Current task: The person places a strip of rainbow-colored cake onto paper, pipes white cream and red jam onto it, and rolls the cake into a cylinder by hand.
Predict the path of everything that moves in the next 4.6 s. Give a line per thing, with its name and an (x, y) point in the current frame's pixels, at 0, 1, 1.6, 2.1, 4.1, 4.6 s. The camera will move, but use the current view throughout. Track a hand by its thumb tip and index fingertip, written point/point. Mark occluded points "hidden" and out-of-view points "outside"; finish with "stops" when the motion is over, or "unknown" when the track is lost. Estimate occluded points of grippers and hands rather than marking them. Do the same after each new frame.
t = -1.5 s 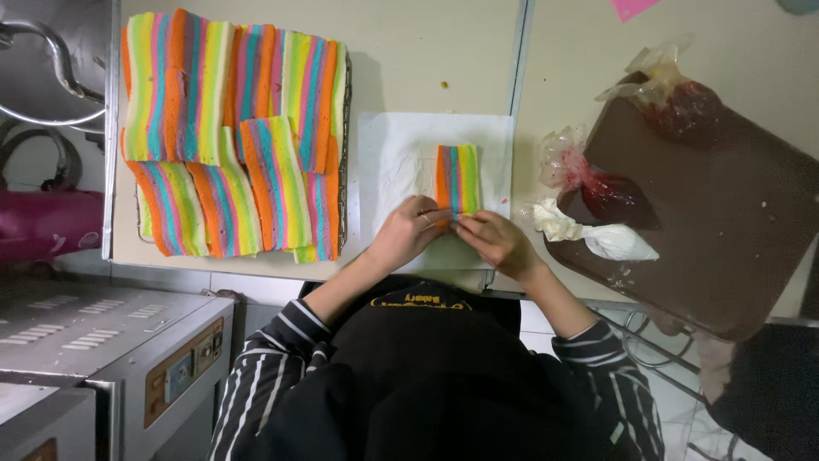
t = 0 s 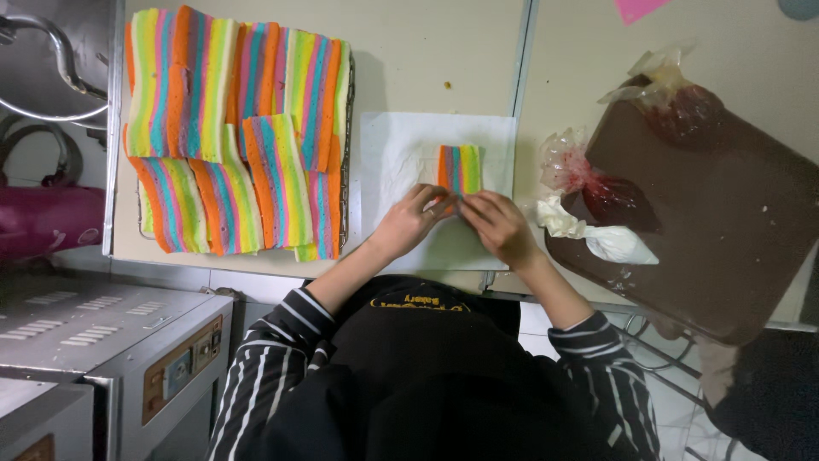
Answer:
left hand: (453, 211)/(453, 201) (448, 190)/(451, 172) (446, 177)/(447, 150) (444, 192)/(436, 172) (256, 156)/(238, 124) (277, 151)/(265, 128)
right hand: (467, 215)/(458, 207) (464, 194)/(458, 181) (472, 178)/(454, 152) (441, 194)/(455, 166) unknown

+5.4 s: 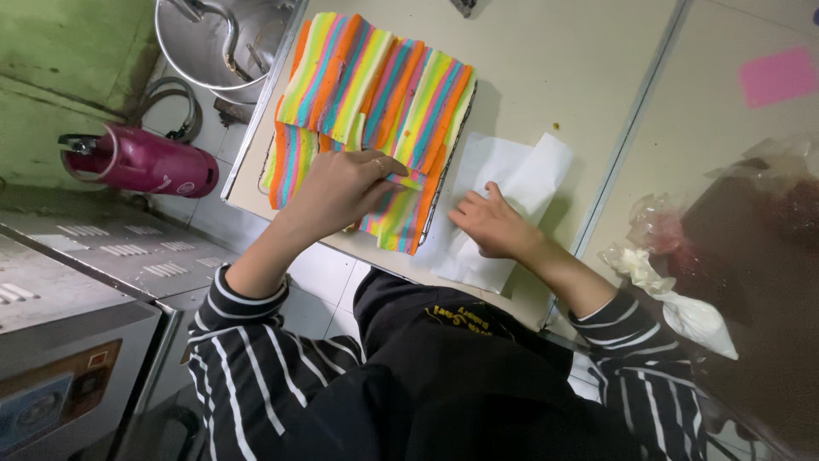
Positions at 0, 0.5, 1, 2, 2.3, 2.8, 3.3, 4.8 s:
rainbow cake strip: (392, 199) (523, 163) (540, 212) (559, 196) stops
white paper sheet: (499, 202) (500, 220) (524, 216) (524, 216) (524, 216) (524, 216) (524, 216) (547, 176)
white cream piping bag: (686, 315) (686, 315) (686, 315) (625, 288) (570, 282) (585, 283) (593, 275) (675, 291)
left hand: (399, 183)/(398, 176) (518, 160)/(518, 145) (517, 268)/(524, 260) (492, 232)/(500, 226) (486, 230)/(496, 225) (490, 231)/(499, 224) (493, 230)/(501, 221) (539, 101)/(539, 103)
right hand: (485, 233)/(467, 225) (487, 250)/(510, 247) (605, 261)/(613, 255) (700, 290)/(650, 294) (623, 282)/(566, 283) (640, 286)/(581, 285) (644, 269)/(592, 276) (690, 256)/(705, 249)

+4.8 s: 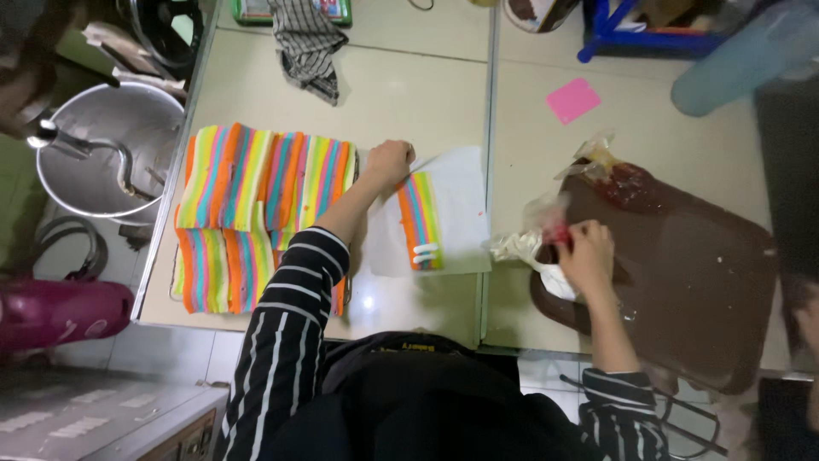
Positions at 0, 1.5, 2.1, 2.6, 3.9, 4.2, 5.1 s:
rainbow cake strip: (418, 220) (418, 220) (418, 220) (418, 220) (396, 209) stops
white paper sheet: (438, 214) (415, 211) stops
red jam piping bag: (563, 234) (467, 240) (476, 241) (539, 232) (554, 234) stops
left hand: (407, 158)/(409, 159) (405, 284)/(393, 247) (408, 282)/(395, 246) (419, 269)/(397, 244) (415, 252)/(406, 244) (412, 247)/(413, 242) (414, 249)/(412, 235)
right hand: (561, 245)/(570, 237) (514, 214)/(482, 251) (526, 213)/(495, 251) (619, 217)/(566, 240) (429, 247)/(428, 245) (426, 245)/(425, 242) (429, 241)/(421, 240)

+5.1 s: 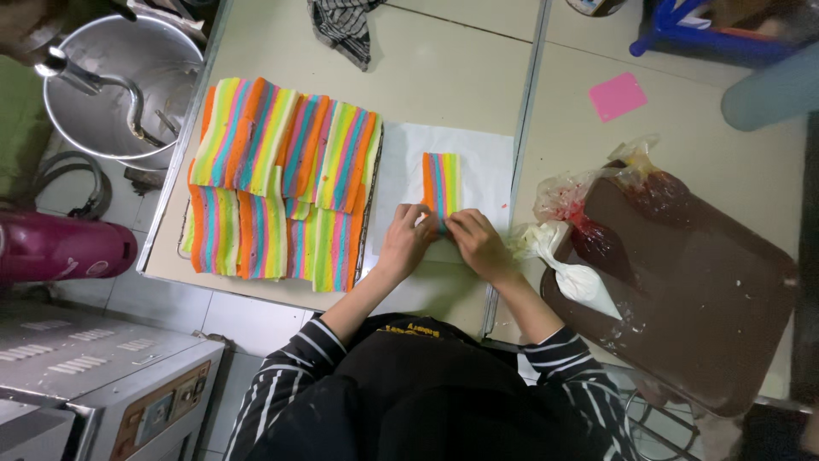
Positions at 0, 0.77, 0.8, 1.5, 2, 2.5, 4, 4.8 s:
rainbow cake strip: (442, 191) (441, 186) (441, 187) (440, 182) (439, 177) (439, 173) (439, 174) (765, 245)
left hand: (436, 233)/(436, 218) (431, 226)/(429, 209) (431, 226)/(429, 209) (430, 216)/(426, 202) (430, 204)/(429, 187) (431, 184)/(430, 174) (429, 178)/(425, 177) (421, 218)/(428, 200)
right hand: (454, 227)/(446, 224) (442, 221)/(444, 208) (441, 222)/(442, 207) (436, 220)/(441, 203) (442, 204)/(442, 189) (439, 193)/(438, 177) (437, 186)/(444, 165) (762, 243)/(774, 247)

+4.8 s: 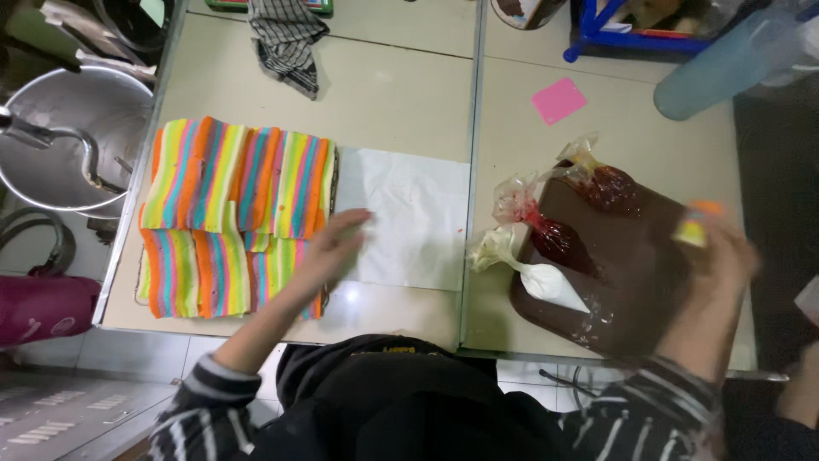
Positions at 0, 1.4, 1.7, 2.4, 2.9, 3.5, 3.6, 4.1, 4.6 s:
rainbow cake strip: (699, 223) hidden hidden hidden (715, 254) stops
rainbow cake strip: (298, 186) (298, 186) (298, 186) (296, 183) (332, 173) (408, 220) stops
white cream piping bag: (541, 279) (541, 279) (541, 279) (541, 279) (541, 279) (541, 279) (512, 259) (620, 272) (462, 248)
left hand: (366, 235)/(373, 216) (199, 266)/(194, 250) (217, 248)/(211, 237) (220, 292)/(217, 281) (244, 284)/(244, 272) (345, 294)/(346, 282) (358, 296)/(360, 284) (385, 290)/(390, 277) (370, 285)/(373, 274)

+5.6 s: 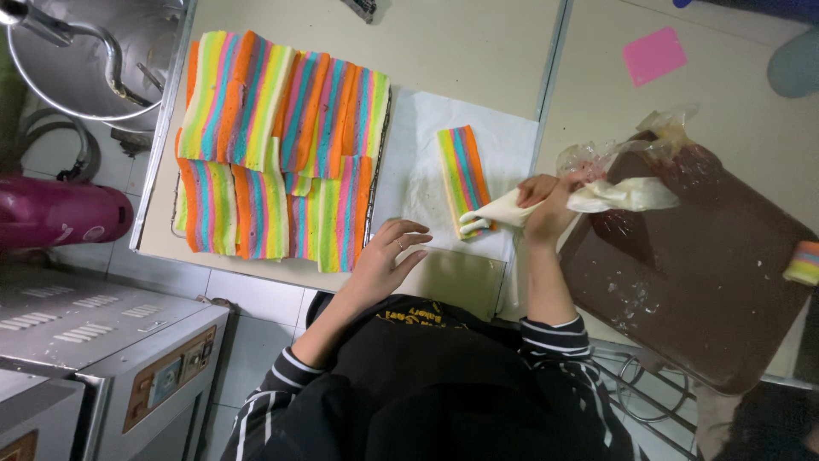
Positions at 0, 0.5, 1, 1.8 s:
white cream piping bag: (527, 207) (619, 235) (583, 268) (583, 268)
red jam piping bag: (592, 177) (592, 177) (605, 193) (602, 244)
right hand: (582, 177)/(536, 201) (601, 234)/(618, 258) (588, 195)/(616, 180) (677, 248)/(630, 252)

